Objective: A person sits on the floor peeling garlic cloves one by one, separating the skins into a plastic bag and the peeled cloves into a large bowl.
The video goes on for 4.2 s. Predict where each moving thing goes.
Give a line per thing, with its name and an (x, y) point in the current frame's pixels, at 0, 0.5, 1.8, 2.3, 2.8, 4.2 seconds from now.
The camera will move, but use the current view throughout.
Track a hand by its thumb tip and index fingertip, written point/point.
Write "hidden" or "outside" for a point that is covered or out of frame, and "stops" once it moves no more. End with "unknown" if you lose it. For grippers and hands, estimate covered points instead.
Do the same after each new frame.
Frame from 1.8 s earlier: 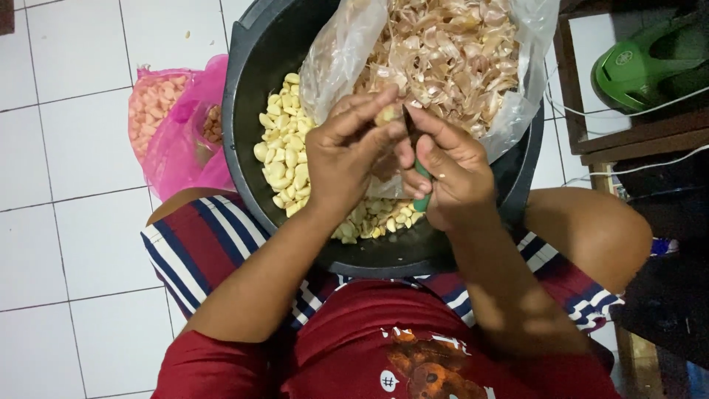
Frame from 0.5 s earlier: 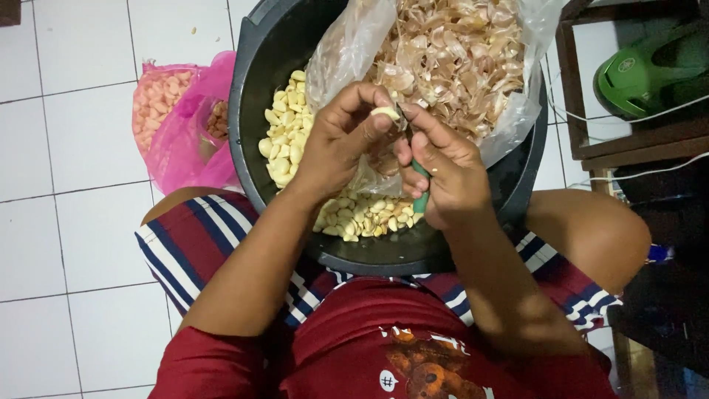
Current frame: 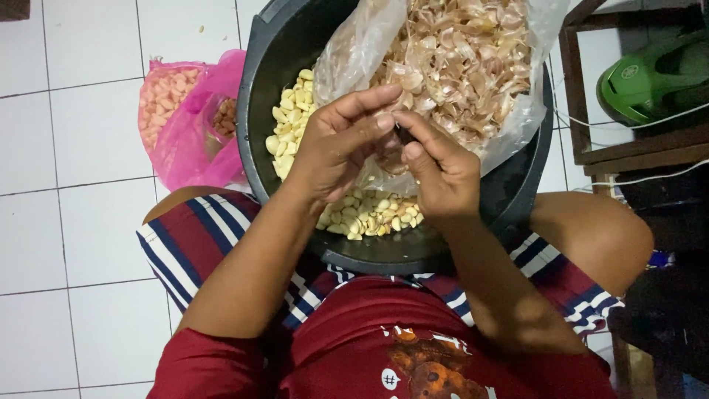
small knife with green handle: (405, 136) (431, 137) (426, 133) (428, 142) (429, 161) (448, 122)
garlic clove: (373, 114) (358, 114) hidden hidden hidden hidden
garlic clove: hidden hidden (394, 112) (402, 105) (398, 101) (328, 117)
left hand: (390, 123)/(393, 94) (359, 126)/(372, 85) (413, 123)/(399, 117) (409, 108)/(403, 87) (401, 107)/(393, 86) (343, 119)/(345, 104)
right hand: (407, 146)/(395, 112) (434, 129)/(431, 93) (418, 138)/(415, 107) (435, 129)/(426, 107) (428, 133)/(426, 87) (437, 121)/(433, 88)

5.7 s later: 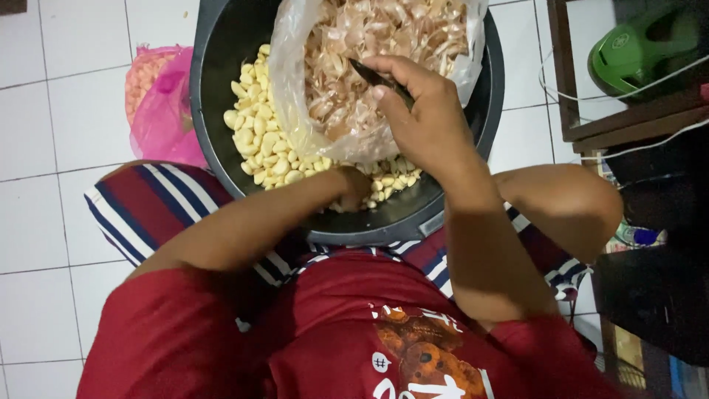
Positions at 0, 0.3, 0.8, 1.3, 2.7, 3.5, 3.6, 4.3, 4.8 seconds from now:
small knife with green handle: (384, 82) (383, 74) (387, 68) (422, 65) (353, 102) (342, 76) (365, 115) (340, 77) (370, 77)
garlic clove: hidden hidden hidden (379, 164) (316, 53) (325, 57) (326, 57) (304, 51) hidden
garlic clove: hidden hidden hidden (364, 141) (293, 68) (306, 77) (307, 70) (276, 71) (257, 72)
left hand: (360, 209)/(354, 200) (350, 189)/(362, 191) (362, 202)/(379, 206) (375, 180)/(386, 161) (319, 65)/(315, 41) (339, 88)/(323, 19) (333, 74)/(325, 22) (294, 56)/(312, 26) (247, 64)/(250, 31)
right hand: (377, 95)/(364, 62) (382, 88)/(368, 51) (384, 81)/(370, 45) (422, 80)/(408, 50) (357, 88)/(351, 62) (343, 86)/(337, 50) (361, 72)/(360, 39) (339, 89)/(338, 50) (373, 90)/(364, 87)

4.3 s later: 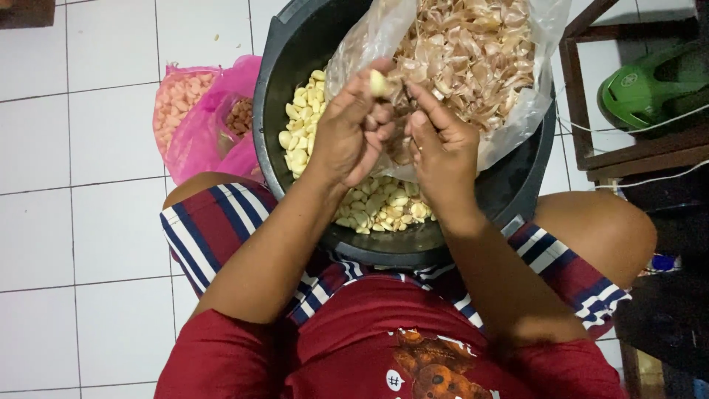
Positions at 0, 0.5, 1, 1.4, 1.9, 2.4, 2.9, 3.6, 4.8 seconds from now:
small knife with green handle: (412, 109) (438, 109) (410, 114) (420, 119) (422, 113) (417, 116) (429, 132) (421, 109) (420, 123)
garlic clove: (347, 99) (325, 98) (390, 77) (399, 89) (399, 93) (392, 94) (389, 80) (405, 101) hidden
left hand: (371, 87)/(387, 61) (318, 91)/(321, 61) (384, 94)/(388, 56) (396, 104)/(396, 75) (410, 107)/(395, 85) (400, 97)/(400, 82) (392, 90)/(395, 70) (408, 106)/(414, 86) (398, 105)/(390, 61)
right hand: (411, 119)/(413, 84) (440, 122)/(432, 119) (406, 128)/(409, 75) (419, 122)/(411, 77) (421, 119)/(416, 86) (418, 114)/(429, 67) (429, 110)/(432, 72) (431, 110)/(423, 83) (418, 125)/(411, 81)

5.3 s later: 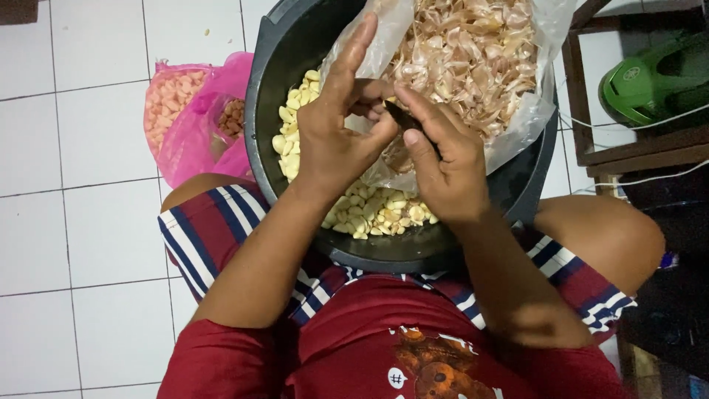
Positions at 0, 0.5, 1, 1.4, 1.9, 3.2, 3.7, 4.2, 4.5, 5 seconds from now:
small knife with green handle: (410, 123) (413, 128) (412, 126) (445, 98) (466, 111) (490, 80) (472, 84) (494, 88) (473, 102) (430, 130)
garlic clove: (389, 101) (391, 93) (388, 98) (384, 99) (334, 100) hidden hidden hidden hidden hidden
left hand: (391, 111)/(367, 37) (393, 107)/(388, 78) (383, 106)/(389, 85) (389, 119)/(376, 59) (341, 104)/(341, 86) (382, 202)/(378, 203) (414, 178)/(419, 160) (405, 206)/(392, 204) (411, 205)/(429, 200) (401, 104)/(407, 85)
right hand: (408, 136)/(401, 88) (414, 124)/(408, 86) (410, 131)/(404, 94) (443, 110)/(456, 72) (446, 106)/(453, 72) (491, 93)/(490, 85) (473, 103)/(482, 78) (496, 104)/(528, 46) (470, 112)/(472, 73) (422, 142)/(423, 99)

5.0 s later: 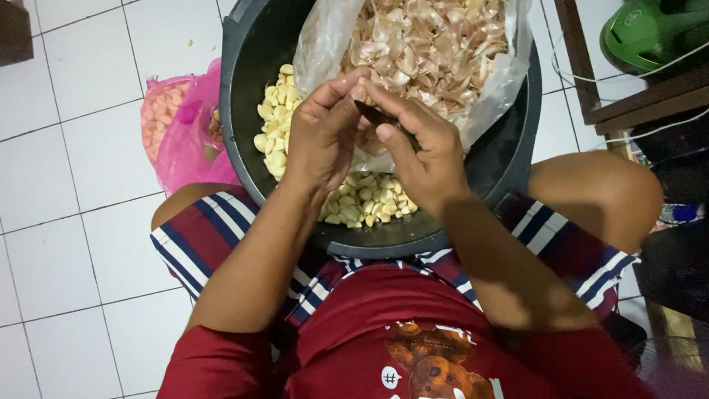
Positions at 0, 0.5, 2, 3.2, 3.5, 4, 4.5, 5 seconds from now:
small knife with green handle: (385, 121) (391, 113) (435, 84) (421, 81) (423, 82) (431, 79) (448, 72) (488, 58)
clear plastic bag of garlic skins: (415, 64) (415, 64) (415, 64) (415, 64) (415, 64) (415, 64) (415, 64) (385, 89)
garlic clove: (362, 84) (370, 100) (297, 120) hidden hidden hidden hidden hidden
left hand: (357, 97)/(364, 75) (364, 100)/(366, 78) (311, 141)/(321, 112) (431, 141)/(463, 141) (418, 141)/(437, 125) (407, 171)/(408, 153) (381, 209)/(367, 193) (343, 165)/(354, 132)
right hand: (381, 133)/(372, 90) (392, 116)/(381, 91) (428, 90)/(423, 47) (416, 92)/(414, 64) (416, 93)/(414, 63) (424, 91)/(424, 60) (438, 85)/(441, 57) (455, 63)/(478, 45)

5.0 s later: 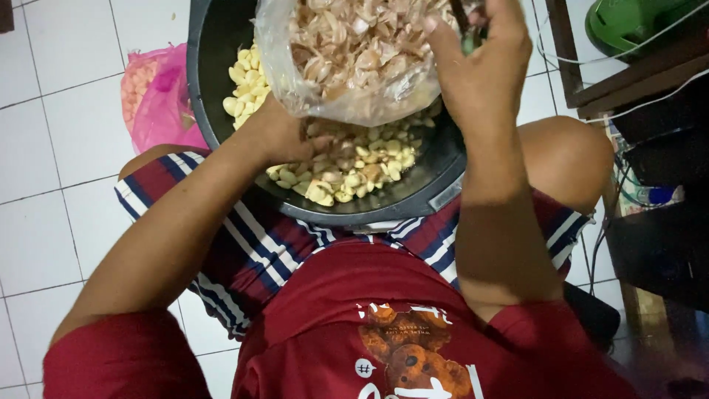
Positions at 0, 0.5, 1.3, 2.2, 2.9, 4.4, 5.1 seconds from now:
small knife with green handle: (463, 22) (403, 57) (417, 24) (391, 18) (312, 35) (330, 27) (354, 54)
clear plastic bag of garlic skins: (357, 50) (358, 30) outside stops
garlic clove: hidden hidden hidden hidden (297, 27) (294, 1) outside
left hand: (322, 143)/(334, 110) (324, 70)/(325, 53) (311, 148)/(302, 145) (330, 52)/(332, 13) (316, 40)/(295, 7) (297, 14)/outside (297, 16)/outside
right hand: (430, 28)/(452, 7) (386, 69)/(390, 31) (376, 28)/(394, 39) (382, 21)/outside (314, 46)/outside (333, 42)/outside (347, 25)/outside

